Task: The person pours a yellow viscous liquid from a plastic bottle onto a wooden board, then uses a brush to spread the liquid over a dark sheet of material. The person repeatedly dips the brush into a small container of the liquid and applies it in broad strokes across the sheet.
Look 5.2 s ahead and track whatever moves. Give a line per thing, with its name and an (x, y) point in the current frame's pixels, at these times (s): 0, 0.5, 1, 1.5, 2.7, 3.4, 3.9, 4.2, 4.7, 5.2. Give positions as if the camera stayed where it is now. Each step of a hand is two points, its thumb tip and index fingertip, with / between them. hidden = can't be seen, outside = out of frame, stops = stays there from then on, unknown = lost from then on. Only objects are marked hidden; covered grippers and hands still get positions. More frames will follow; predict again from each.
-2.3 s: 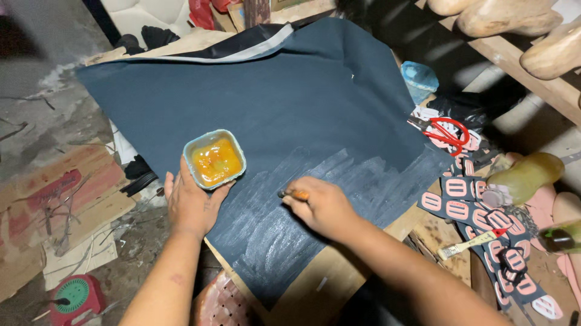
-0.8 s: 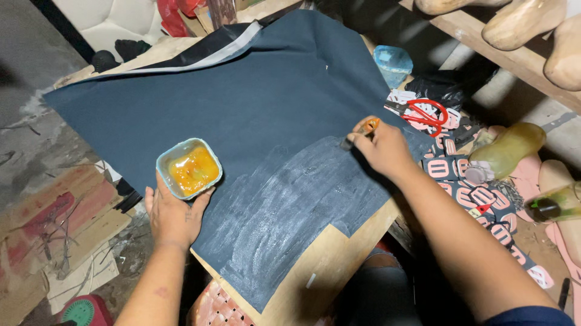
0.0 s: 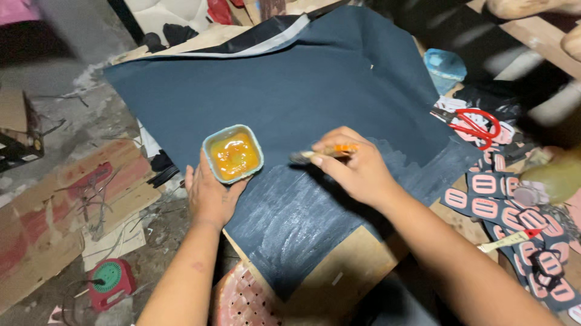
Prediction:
orange-handled brush: (323, 153) (246, 150) (435, 130) (452, 152) (445, 143) (434, 146) (387, 117) (362, 125) (391, 114) (421, 121)
right hand: (319, 159)/(318, 153) (245, 153)/(242, 144) (422, 129)/(425, 132) (445, 155)/(452, 152) (435, 147)/(447, 146) (426, 154)/(424, 149) (377, 115)/(384, 119) (349, 132)/(358, 132) (377, 122)/(388, 121) (414, 131)/(416, 126)

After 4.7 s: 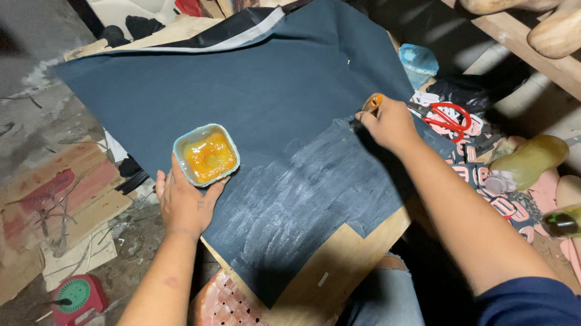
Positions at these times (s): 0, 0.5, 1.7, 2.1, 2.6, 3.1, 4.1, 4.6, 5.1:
small light-blue square glue container: (206, 156) (205, 156) (201, 155) (207, 155) (207, 156) (208, 156) (212, 158) (206, 136) (184, 141)
orange-handled brush: (368, 109) (396, 115) (216, 150) (368, 87) (365, 91) (324, 126) (221, 146) (274, 126) (293, 143)
left hand: (227, 180)/(174, 149) (227, 179)/(176, 149) (224, 181)/(173, 148) (228, 179)/(174, 149) (227, 180)/(177, 148) (227, 181)/(177, 148) (226, 182)/(177, 144) (222, 163)/(166, 130) (197, 185)/(141, 180)
right hand: (354, 117)/(364, 115) (390, 125)/(392, 120) (210, 168)/(210, 155) (356, 85)/(356, 89) (356, 97)/(362, 95) (318, 133)/(325, 131) (222, 153)/(223, 145) (278, 110)/(276, 118) (285, 147)/(293, 146)

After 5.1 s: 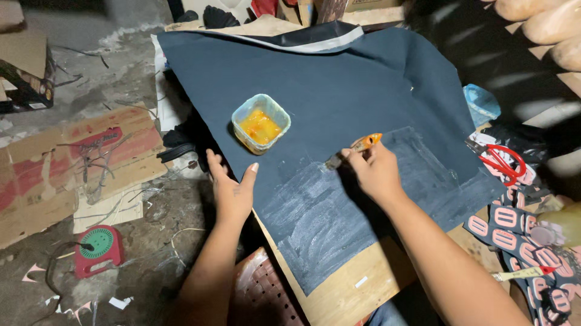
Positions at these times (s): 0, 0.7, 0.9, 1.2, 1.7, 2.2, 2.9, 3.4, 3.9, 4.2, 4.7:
orange-handled brush: (354, 150) (278, 190) (276, 199) (301, 233) (272, 114) (338, 116) (366, 173) (312, 190) (361, 162) (319, 235) (306, 251)
left hand: (255, 167)/(209, 150) (249, 168)/(246, 165) (251, 171)/(248, 174) (252, 172)/(248, 174) (252, 172)/(225, 148) (253, 172)/(242, 150) (253, 173)/(241, 154) stops
right hand: (346, 152)/(353, 153) (276, 196)/(277, 192) (278, 204)/(275, 197) (302, 242)/(297, 233) (264, 125)/(267, 113) (329, 114)/(333, 126) (346, 176)/(352, 175) (296, 198)/(302, 195) (343, 168)/(348, 167) (311, 234)/(317, 232) (301, 263)/(298, 254)

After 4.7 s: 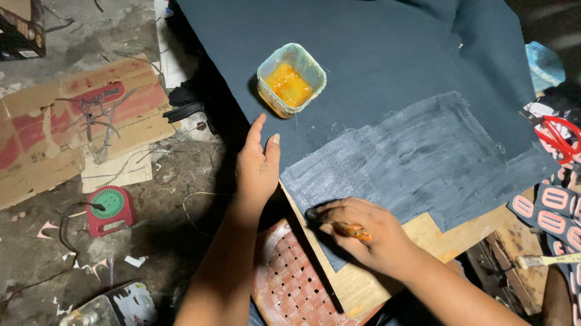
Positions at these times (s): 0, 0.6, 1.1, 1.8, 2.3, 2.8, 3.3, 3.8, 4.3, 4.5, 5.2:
small light-blue square glue container: (290, 81) (290, 81) (290, 81) (290, 81) (290, 81) (355, 112) (407, 145) (321, 98) stops
orange-handled brush: (340, 226) (461, 206) (538, 238) (477, 238) (503, 210) (463, 160) (461, 153) (541, 150) (555, 164) (557, 172) (522, 126)
left hand: (276, 137)/(262, 116) (274, 144)/(241, 114) (276, 123)/(217, 88) (241, 131)/(243, 148) (262, 127)/(205, 93) (339, 143)/(322, 78) (381, 169)/(381, 106) (326, 131)/(293, 81) (324, 132)/(294, 88) (325, 133)/(292, 88) (325, 133)/(293, 83)
right hand: (333, 239)/(330, 230) (463, 206)/(460, 196) (561, 231)/(536, 228) (501, 232)/(480, 229) (521, 211)/(507, 202) (467, 180)/(473, 156) (475, 161)/(475, 146) (547, 142)/(546, 144) (553, 165)/(554, 161) (557, 163)/(568, 170) (517, 134)/(519, 130)

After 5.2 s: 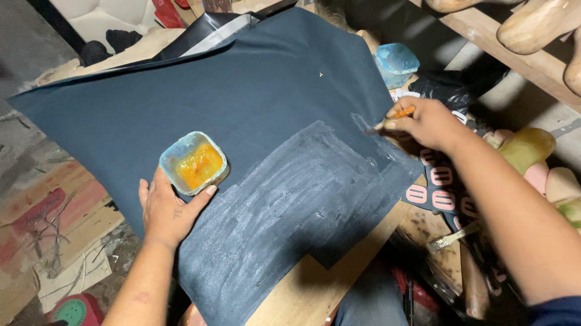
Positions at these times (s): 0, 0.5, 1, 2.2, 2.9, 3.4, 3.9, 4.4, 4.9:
orange-handled brush: (392, 119) (391, 123) (358, 111) (207, 170) (409, 122) (402, 146) (352, 96) (365, 124) (404, 146)
left hand: (214, 190)/(168, 157) (215, 190)/(169, 156) (216, 188)/(170, 157) (221, 194)/(177, 150) (218, 191)/(173, 156) stops
right hand: (390, 127)/(393, 122) (389, 114)/(396, 119) (357, 117)/(359, 112) (210, 182)/(204, 170) (409, 115)/(413, 114) (398, 137)/(412, 143) (345, 96)/(355, 95) (365, 131)/(363, 128) (400, 154)/(401, 150)

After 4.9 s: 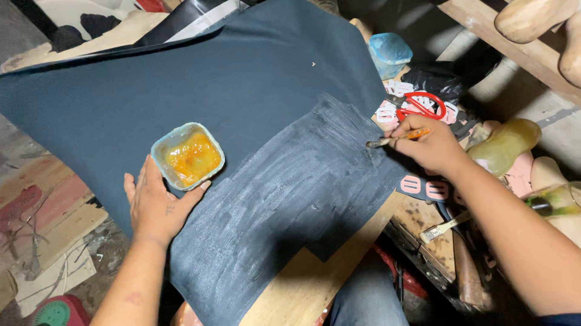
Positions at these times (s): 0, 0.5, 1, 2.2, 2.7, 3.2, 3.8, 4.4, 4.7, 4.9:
orange-handled brush: (398, 138) (400, 129) (352, 85) (416, 183) (333, 177) (216, 143) (371, 237) (373, 214) (358, 229) (362, 213)
right hand: (394, 145)/(395, 141) (393, 135)/(396, 131) (348, 92)/(350, 87) (405, 193)/(406, 188) (327, 190)/(326, 178) (219, 157)/(221, 149) (368, 240)/(374, 233) (369, 215)/(377, 211) (354, 224)/(362, 218) (351, 218)/(359, 216)

